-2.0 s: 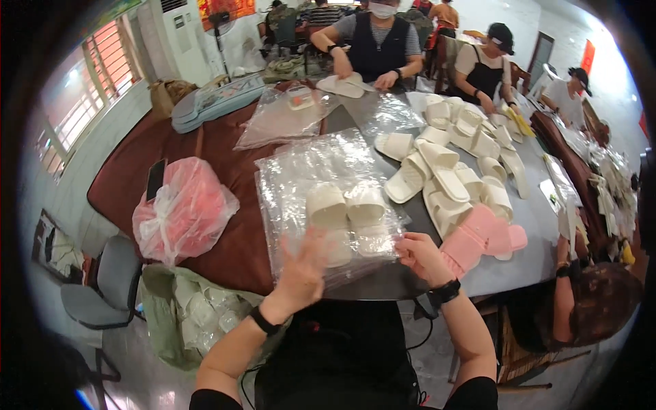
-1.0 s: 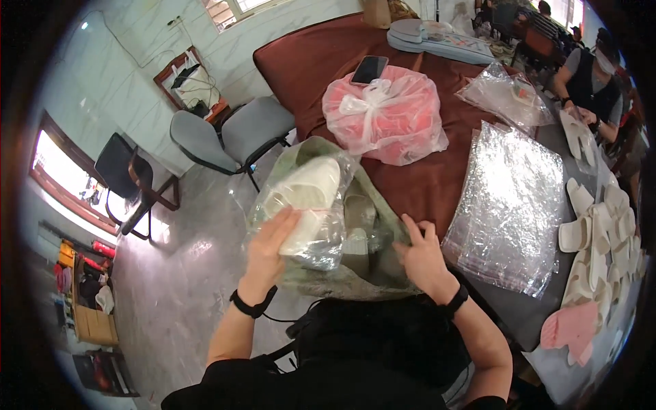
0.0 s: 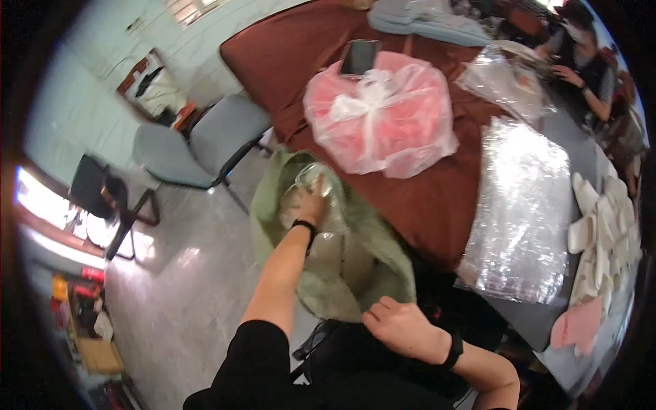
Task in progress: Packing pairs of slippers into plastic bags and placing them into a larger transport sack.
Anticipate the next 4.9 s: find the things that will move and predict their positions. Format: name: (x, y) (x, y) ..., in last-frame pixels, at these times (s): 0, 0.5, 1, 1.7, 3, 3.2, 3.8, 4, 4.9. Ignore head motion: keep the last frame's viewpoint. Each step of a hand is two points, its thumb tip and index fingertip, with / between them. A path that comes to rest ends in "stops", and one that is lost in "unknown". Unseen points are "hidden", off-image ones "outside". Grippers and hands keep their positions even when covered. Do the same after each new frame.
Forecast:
green woven sack: (330, 244) (384, 256) (323, 247) (304, 233) (390, 329) (441, 319) stops
pair of pink slippers: (577, 326) (577, 326) (577, 326) (577, 326) (577, 326) (577, 326) (567, 312) (567, 312) (546, 328)
left hand: (327, 202)/(319, 178) (360, 171)/(360, 157) (268, 194)/(250, 175) (193, 180)/(194, 166) (388, 361)/(405, 329) (527, 353)/(562, 299) (483, 295)/(513, 269) (474, 299)/(501, 270) (479, 302)/(505, 274)
right hand: (377, 326)/(377, 323) (365, 304)/(368, 300) (387, 326)/(390, 327) (392, 306)/(389, 296) (391, 330)/(379, 319) (468, 311)/(473, 291) (587, 319)/(597, 313) (588, 322)/(597, 310) (549, 343)/(550, 331)

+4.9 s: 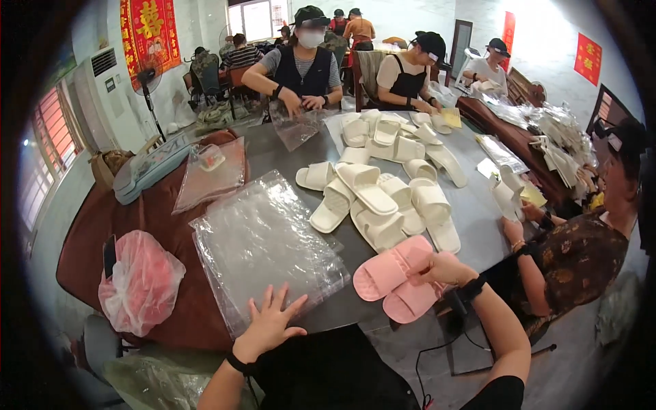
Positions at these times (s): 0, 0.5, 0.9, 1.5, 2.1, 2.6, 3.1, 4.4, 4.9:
pair of pink slippers: (402, 279) (381, 260) (380, 264) (377, 266) (398, 262) (404, 274) (366, 276) (360, 251) (402, 268)
clear plastic bag: (266, 251) (266, 251) (266, 251) (266, 251) (264, 259) (265, 255) (243, 261) (230, 313) (269, 255)
left hand: (305, 334)/(303, 299) (283, 323)/(282, 296) (274, 324)/(272, 295) (280, 328)/(281, 304) (255, 339)/(255, 323) (257, 320)/(260, 310) (227, 307)/(231, 305) (197, 355)/(206, 337) (309, 320)/(309, 295)
right hand: (416, 284)/(407, 276) (395, 258)/(387, 250) (391, 280)/(386, 267) (384, 284)/(380, 278) (415, 274)/(403, 259) (416, 288)/(407, 271) (385, 290)/(372, 273) (377, 275)/(364, 258) (417, 288)/(411, 268)

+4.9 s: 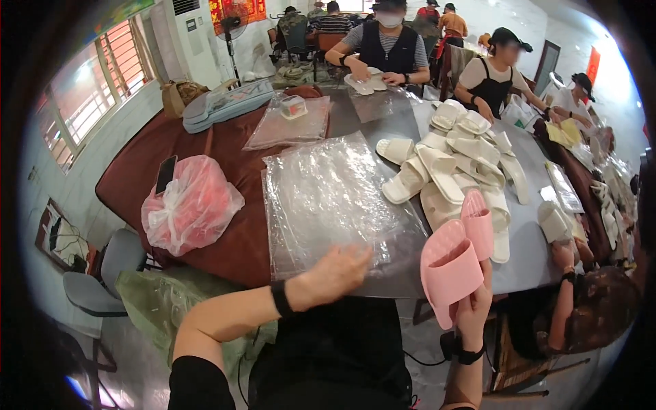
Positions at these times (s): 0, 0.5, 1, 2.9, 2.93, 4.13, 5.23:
pair of pink slippers: (457, 256) (474, 272) (397, 292) (349, 220) (347, 220) (276, 234) (190, 308)
clear plastic bag: (333, 210) (334, 209) (329, 211) (342, 234) (340, 233) (274, 247) (193, 308)
left hand: (353, 282)/(361, 258) (369, 279)/(356, 234) (336, 258)/(357, 229) (313, 301)/(319, 294) (312, 298)/(317, 294) (257, 280)/(255, 258) (220, 312)/(219, 292)
right hand: (464, 279)/(465, 258) (475, 298)/(478, 277) (392, 338)/(399, 316) (418, 277)/(410, 270) (416, 277)/(410, 271) (347, 306)/(335, 271) (251, 280)/(240, 277)

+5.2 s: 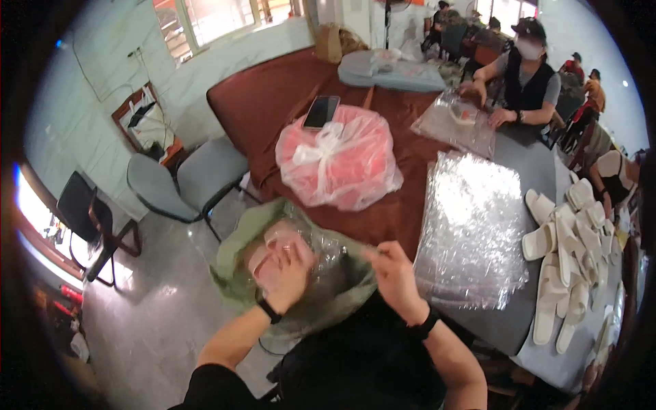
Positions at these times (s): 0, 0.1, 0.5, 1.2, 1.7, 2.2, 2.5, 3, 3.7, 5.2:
green woven sack: (295, 272) (292, 271) (287, 268) (296, 263) (302, 277) (293, 277) (292, 275) (293, 285) (308, 278) (289, 273)
pair of pink slippers: (279, 256) (280, 262) (279, 255) (267, 226) (273, 237) (274, 244) (274, 244) (266, 236) (281, 232) (282, 245)
clear plastic bag: (282, 258) (283, 264) (282, 258) (270, 228) (276, 239) (274, 247) (274, 247) (268, 238) (282, 235) (284, 248)
left hand: (305, 272)/(317, 254) (307, 287)/(322, 269) (294, 289)/(308, 277) (298, 242)/(298, 227) (287, 270)/(293, 231) (261, 349)/(264, 320) (270, 345)/(282, 297) (280, 264)/(284, 259) (293, 294)/(308, 253) (224, 270)/(216, 258)
right hand: (376, 266)/(367, 259) (369, 271)/(357, 261) (346, 259)/(340, 251) (341, 253)/(342, 252) (354, 272)/(337, 249) (336, 344)/(311, 327) (342, 327)/(324, 311) (332, 361)/(334, 360) (333, 352)/(337, 351) (342, 356)/(320, 345)

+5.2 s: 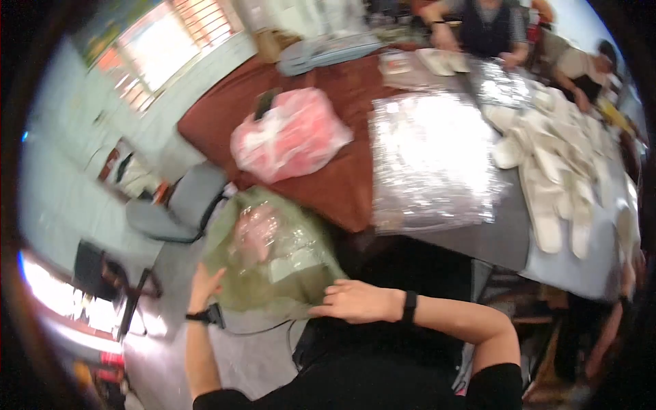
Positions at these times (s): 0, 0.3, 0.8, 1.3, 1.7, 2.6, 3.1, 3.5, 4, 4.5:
green woven sack: (272, 254) (291, 265) (321, 214) stops
pair of white slippers: hidden hidden hidden (567, 144) (557, 143) (543, 134) (538, 131) (549, 133) (562, 143) (562, 138)
left hand: (220, 273)/(211, 266) (301, 239)/(304, 201) (444, 200)/(457, 151) (410, 235)/(419, 205) (408, 232)/(423, 202) (410, 227)/(415, 198) (408, 232)/(419, 203) (407, 231)/(421, 201) unknown
right hand: (339, 317)/(315, 310) (371, 293)/(341, 278) (435, 399)/(441, 377) (554, 162)/(551, 148) (541, 156)/(541, 151) (537, 142)/(539, 142) (540, 144)/(528, 136) (545, 140)/(540, 136) (554, 153)/(552, 145) (557, 153)/(556, 145)

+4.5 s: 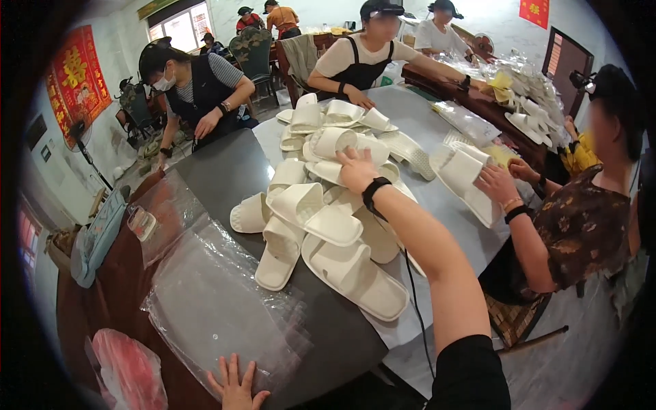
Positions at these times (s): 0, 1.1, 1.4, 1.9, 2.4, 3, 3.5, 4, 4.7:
pair of white slippers: (343, 154) (364, 237) (376, 241) (368, 318) (424, 220) (365, 320) (380, 330) (387, 332) (398, 334)
clear plastic bag: (220, 313) (220, 313) (220, 313) (220, 313) (220, 313) (220, 313) (220, 313) (240, 329) (226, 328)
left hand: (267, 393)/(251, 363) (266, 377)/(248, 351) (269, 376)/(248, 348) (260, 379)/(251, 363) (267, 386)/(248, 362) (276, 392)/(260, 370) (286, 405)/(280, 382) (258, 404)/(259, 399) (203, 379)/(198, 381)
right hand: (347, 175)/(342, 165) (368, 258)/(361, 254) (384, 261)/(376, 248) (379, 335)/(367, 321) (418, 239)/(414, 229) (383, 332)/(368, 320) (394, 340)/(382, 327) (402, 343)/(391, 329) (410, 349)/(401, 335)

